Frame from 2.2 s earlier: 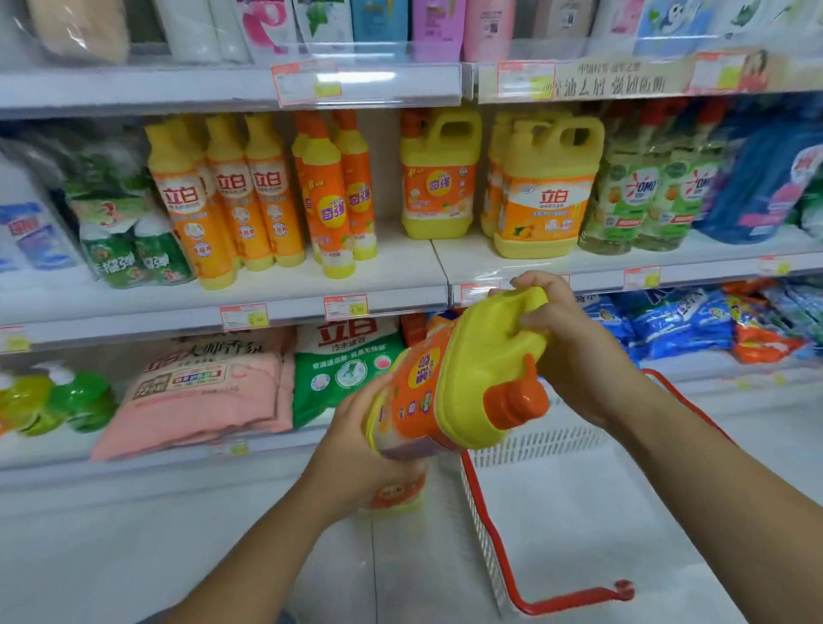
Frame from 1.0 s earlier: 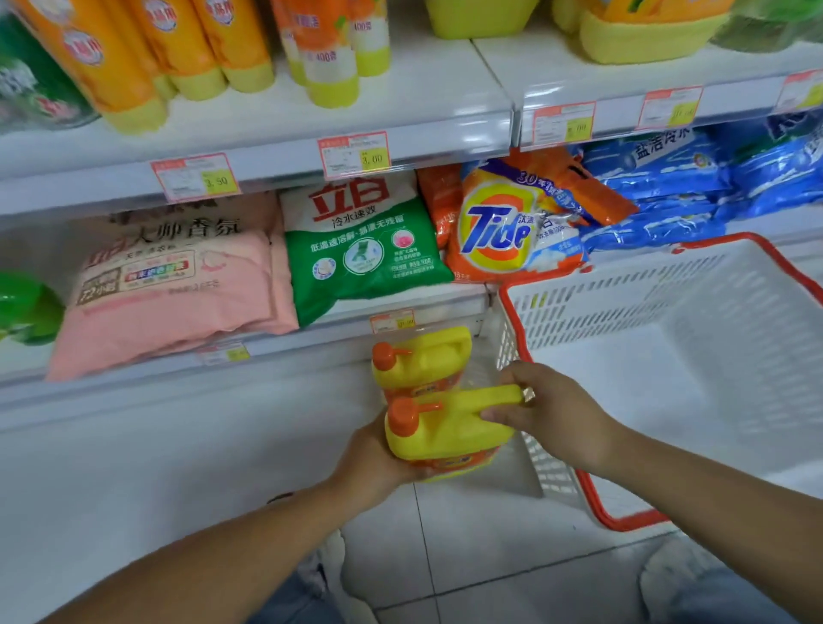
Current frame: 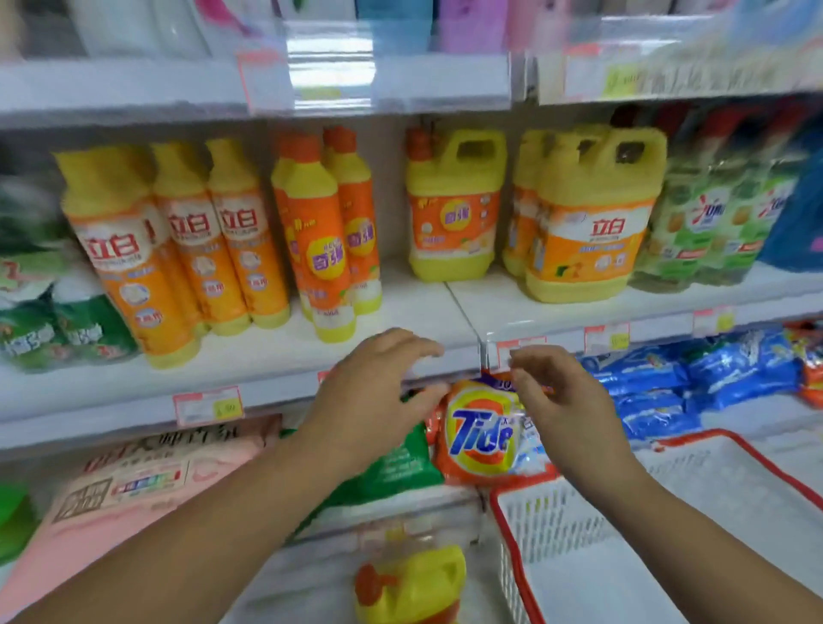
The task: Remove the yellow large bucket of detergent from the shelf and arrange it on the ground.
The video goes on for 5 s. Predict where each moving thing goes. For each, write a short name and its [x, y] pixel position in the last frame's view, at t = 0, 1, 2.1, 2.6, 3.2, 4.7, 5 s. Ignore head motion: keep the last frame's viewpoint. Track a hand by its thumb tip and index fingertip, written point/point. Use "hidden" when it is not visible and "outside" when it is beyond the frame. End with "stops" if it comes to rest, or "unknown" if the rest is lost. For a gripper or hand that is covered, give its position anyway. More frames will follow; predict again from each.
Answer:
large yellow detergent jug with orange pump: [454, 206] [448, 212] [531, 458] [489, 568] [480, 604] outside outside
left hand: [448, 383]/[444, 349] [454, 349]/[435, 332] [486, 576]/[423, 461] outside/[403, 487] outside/[408, 559] outside [427, 426]/[429, 380]
right hand: [515, 375]/[507, 361] [429, 236]/[468, 213] [672, 341]/[600, 332] [618, 505]/[550, 423] [657, 578]/[562, 471] outside [514, 426]/[504, 415]

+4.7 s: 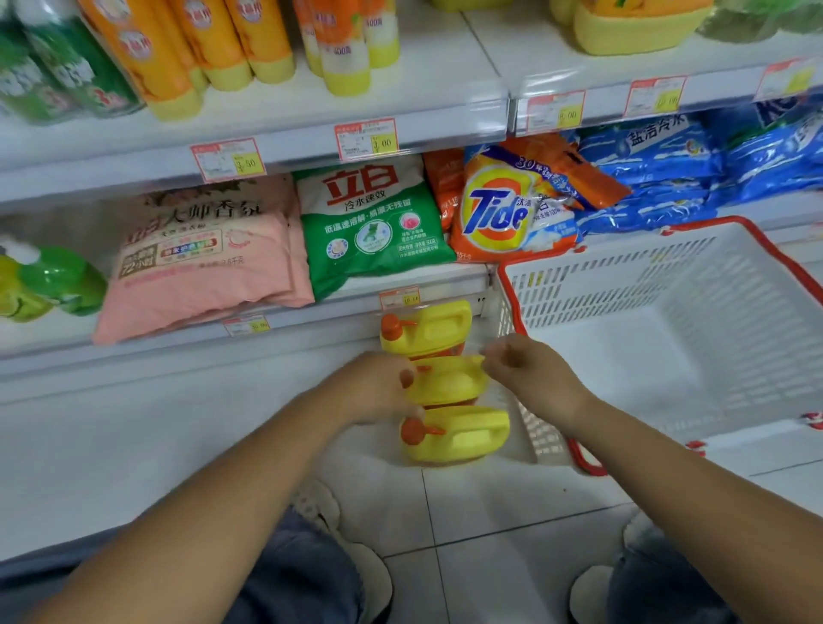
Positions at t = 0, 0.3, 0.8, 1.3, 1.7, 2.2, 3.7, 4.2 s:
large yellow detergent jug with orange pump: [465, 5] [465, 5] [465, 5] outside outside outside [660, 219] [656, 248]
left hand: [426, 413]/[425, 383] [449, 173]/[453, 126] [451, 107]/[428, 90] [451, 106]/[424, 86] [451, 107]/[424, 85] [449, 107]/[424, 85] [520, 367]/[484, 210] [509, 361]/[493, 208]
right hand: [483, 361]/[482, 355] [538, 170]/[530, 156] outside outside outside outside [773, 101]/[655, 120] [769, 189]/[727, 117]

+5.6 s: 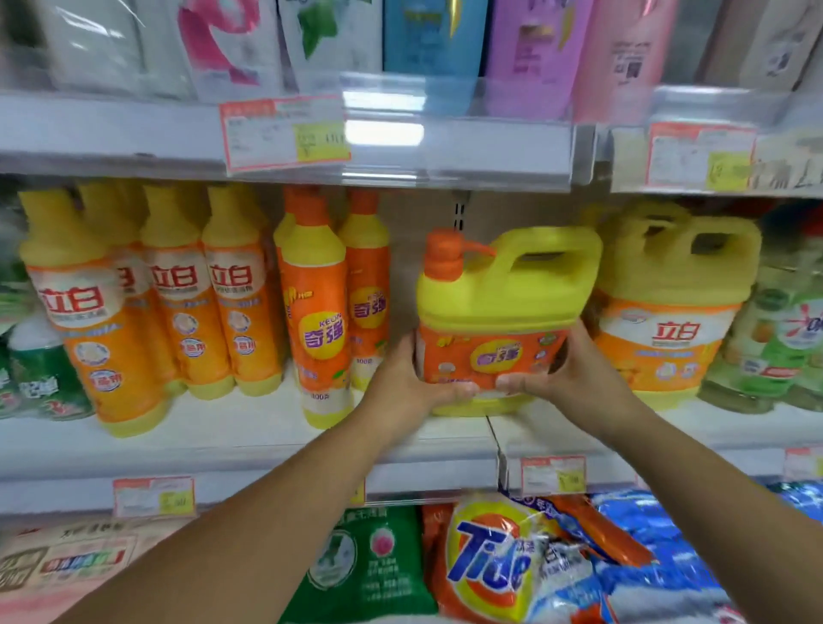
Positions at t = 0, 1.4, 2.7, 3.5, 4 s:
large yellow detergent jug with orange pump: hidden hidden outside [526, 405] [485, 331]
large yellow detergent jug with orange pump: [499, 322] [467, 269] [452, 219] stops
left hand: [473, 393]/[447, 339] [468, 393]/[434, 367] outside [458, 485]/[423, 360] [426, 463]/[407, 405]
right hand: [499, 385]/[524, 317] [476, 324]/[502, 309] outside [495, 493]/[549, 373] [480, 382]/[509, 311]

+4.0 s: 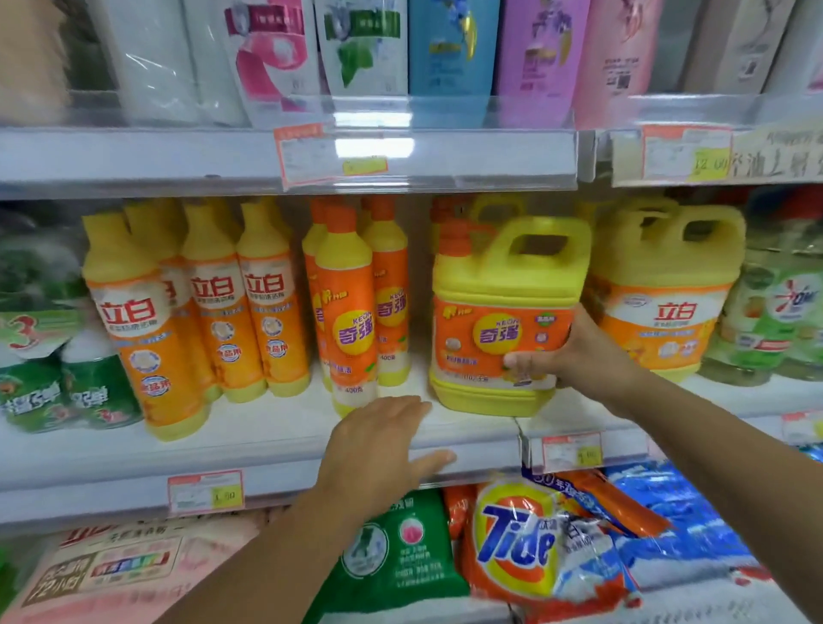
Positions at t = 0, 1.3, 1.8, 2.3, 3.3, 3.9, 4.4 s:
large yellow detergent jug with orange pump: outside outside outside outside [542, 419] [512, 316] [502, 302]
large yellow detergent jug with orange pump: [504, 318] [484, 283] [490, 292] [490, 292] [490, 292] [490, 292] hidden
left hand: [455, 446]/[431, 395] [451, 447]/[424, 411] [427, 476]/[413, 422] outside [511, 512]/[459, 420] [487, 373]/[453, 323] [460, 459]/[444, 390]
right hand: [501, 367]/[521, 302] [500, 312]/[515, 296] [531, 436]/[525, 417] outside [545, 508]/[547, 400] [516, 350]/[534, 297] [508, 351]/[526, 304]

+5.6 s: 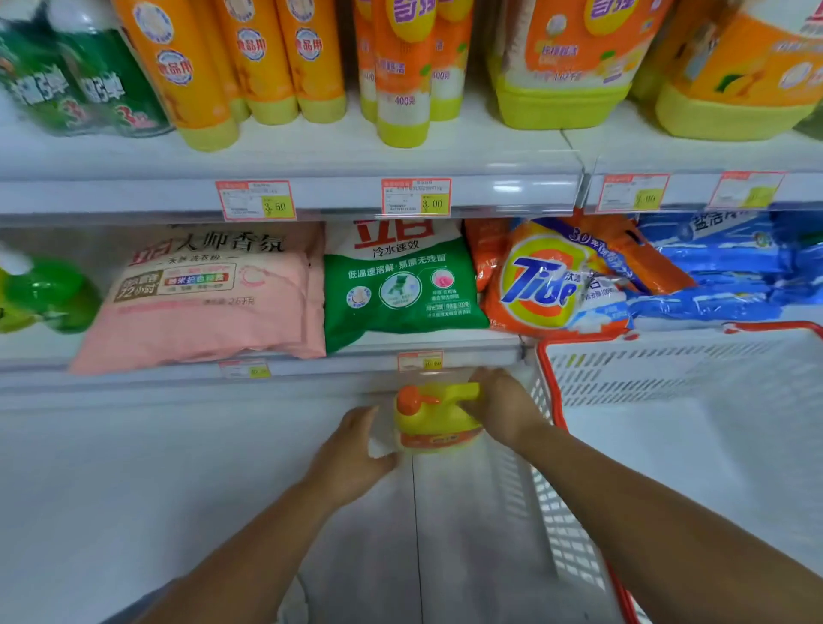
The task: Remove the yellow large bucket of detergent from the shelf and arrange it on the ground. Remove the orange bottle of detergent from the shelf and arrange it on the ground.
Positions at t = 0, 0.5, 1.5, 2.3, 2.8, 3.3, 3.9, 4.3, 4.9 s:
large yellow detergent jug with orange pump: [438, 416] [507, 366] outside outside stops
slim orange detergent bottle with orange cap: [406, 64] [406, 64] [406, 64] outside [404, 3] [534, 214] [616, 332] [647, 344] [605, 345]
left hand: [406, 451]/[377, 400] [480, 430]/[448, 356] [589, 95]/[564, 14] [433, 92]/[349, 34] [439, 96]/[391, 35] [554, 354]/[506, 262] [589, 503]/[539, 380] [627, 525]/[585, 423] [622, 525]/[561, 391]
right hand: [458, 407]/[467, 382] [558, 319]/[556, 283] [642, 64]/outside [555, 81]/[568, 27] [501, 113]/[519, 54] [547, 103]/outside [691, 250]/[728, 154] [706, 243]/[706, 166] [624, 285]/[646, 181]

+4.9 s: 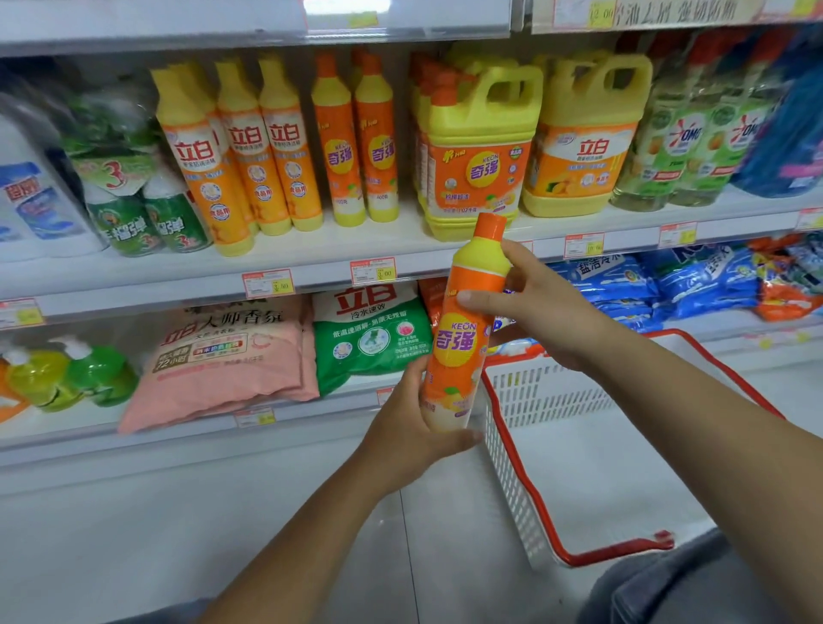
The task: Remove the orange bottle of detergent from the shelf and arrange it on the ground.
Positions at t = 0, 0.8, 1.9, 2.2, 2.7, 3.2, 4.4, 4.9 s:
slim orange detergent bottle with orange cap: [463, 328] [428, 392] [436, 441] stops
slim orange detergent bottle with orange cap: [377, 139] [377, 139] [377, 139] [377, 139] [378, 141] [376, 158] [467, 279] [454, 285]
left hand: [490, 425]/[451, 359] [449, 415]/[422, 376] [414, 435]/[413, 395] [376, 296]/[368, 262] [353, 265]/[342, 249] [358, 261]/[329, 215] [454, 382]/[433, 297] [463, 380]/[444, 311]
right hand: [458, 295]/[470, 249] [498, 396]/[498, 379] [498, 413]/[498, 396] [445, 322]/[442, 306] [358, 190]/[392, 148] [357, 197]/[385, 163] [464, 225]/[480, 210] [453, 234]/[473, 200]

